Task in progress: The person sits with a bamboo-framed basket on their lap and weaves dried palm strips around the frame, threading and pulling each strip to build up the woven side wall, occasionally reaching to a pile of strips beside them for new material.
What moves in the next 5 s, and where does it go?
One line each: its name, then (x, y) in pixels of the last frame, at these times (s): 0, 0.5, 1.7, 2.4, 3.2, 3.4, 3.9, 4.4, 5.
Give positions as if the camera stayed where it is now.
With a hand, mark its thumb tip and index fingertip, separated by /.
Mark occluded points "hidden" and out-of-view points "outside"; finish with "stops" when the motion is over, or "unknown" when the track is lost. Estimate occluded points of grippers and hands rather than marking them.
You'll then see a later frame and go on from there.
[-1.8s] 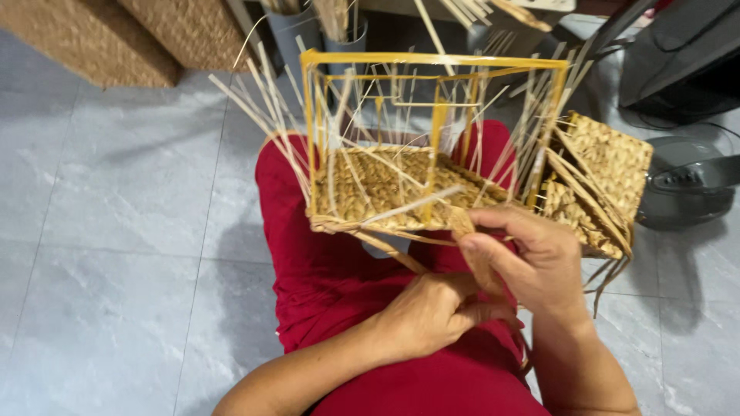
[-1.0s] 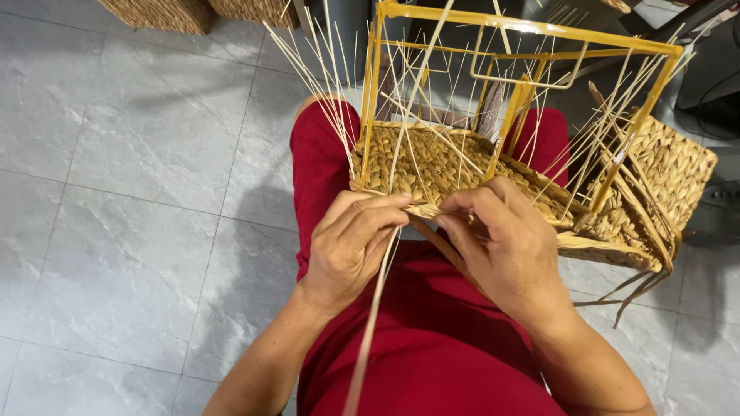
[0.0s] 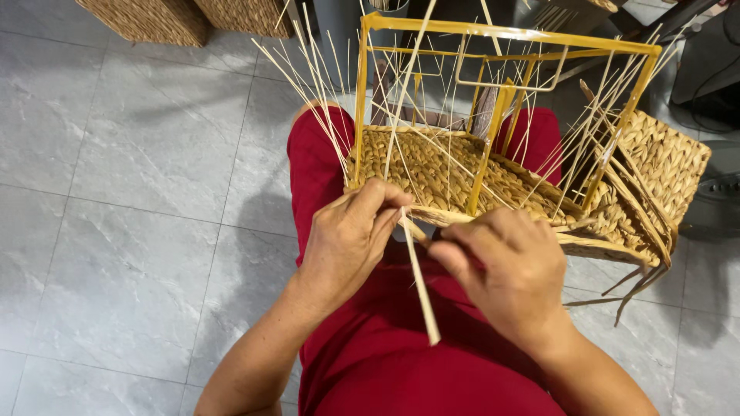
dried palm strip: (561, 238) (561, 214) (563, 238) (530, 232) (494, 276) (489, 277) (492, 286) (490, 288) (504, 228)
long dried palm strip: (421, 237) hidden (476, 287) (473, 259) (590, 109) (599, 152) (629, 212) (632, 228) (626, 256)
left hand: (404, 209)/(399, 198) (426, 221)/(423, 208) (408, 210)/(408, 183) (434, 202)/(428, 190) (439, 218)/(434, 210) (437, 220)/(433, 211) (452, 213)/(452, 207) (467, 221)/(462, 195) (479, 232)/(484, 213)
right hand: (432, 246)/(448, 228) (496, 230)/(499, 219) (483, 227)/(491, 219) (472, 268)/(480, 254) (464, 212)/(460, 194) (477, 208)/(476, 193) (500, 229)/(515, 206) (502, 233)/(518, 221) (537, 246)/(519, 238)

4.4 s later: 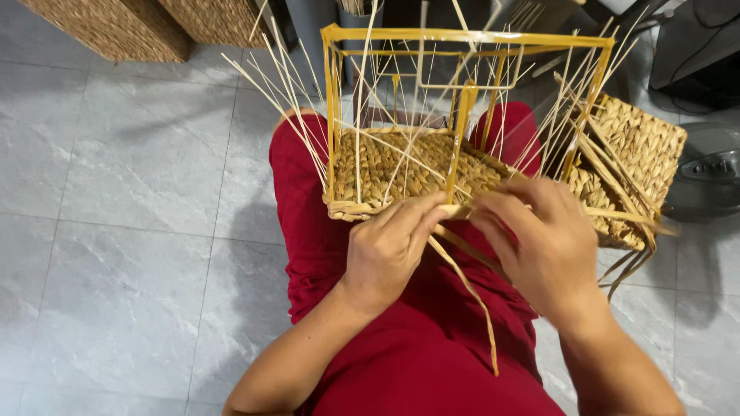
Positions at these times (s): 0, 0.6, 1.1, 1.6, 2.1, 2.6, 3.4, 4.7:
dried palm strip: (466, 281) (476, 221) (478, 157) (467, 104) (466, 127) (470, 145) (515, 221) (526, 233)
long dried palm strip: (595, 213) (593, 240) (591, 262) (600, 267) (617, 264) (605, 276) (520, 256) (560, 289)
left hand: (440, 216)/(433, 192) (452, 227)/(456, 208) (457, 217)/(436, 219) (444, 188)/(433, 192) (435, 219)/(424, 195) (432, 222)/(445, 200) (397, 207)/(400, 185) (391, 220)/(390, 198)
right hand: (476, 226)/(491, 213) (511, 237)/(492, 230) (471, 204)/(474, 188) (465, 181)/(466, 137) (476, 186)/(478, 177) (471, 196)/(471, 152) (656, 243)/(666, 219) (405, 191)/(407, 173)

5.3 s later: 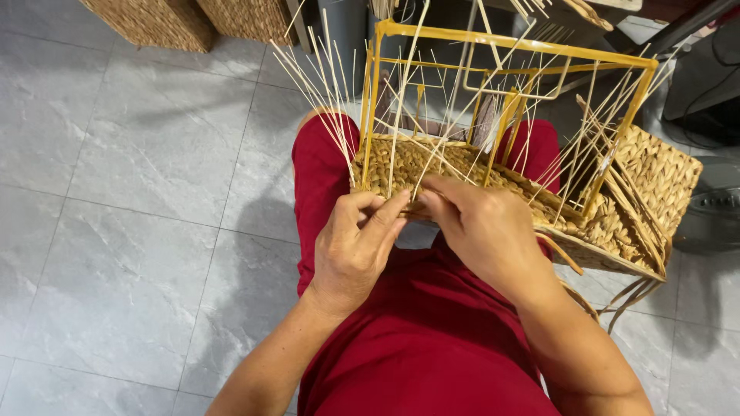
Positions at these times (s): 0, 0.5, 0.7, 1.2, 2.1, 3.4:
yellow-framed woven basket: (476, 156) (476, 153) (476, 152) (479, 160) (492, 156) (491, 157)
dried palm strip: (549, 243) (549, 245) (544, 240) (551, 248) (582, 244) (482, 181)
long dried palm strip: (578, 296) (575, 300) (569, 293) (578, 299) (648, 224) (584, 341)
left hand: (402, 222)/(406, 191) (389, 223)/(382, 196) (380, 220)/(376, 195) (383, 219)/(375, 197) (496, 220)/(506, 203) (484, 245)/(510, 231)
right hand: (428, 194)/(431, 181) (431, 170)/(436, 153) (416, 192)/(416, 176) (424, 195)/(428, 178) (605, 283)/(616, 268) (501, 207)/(502, 207)

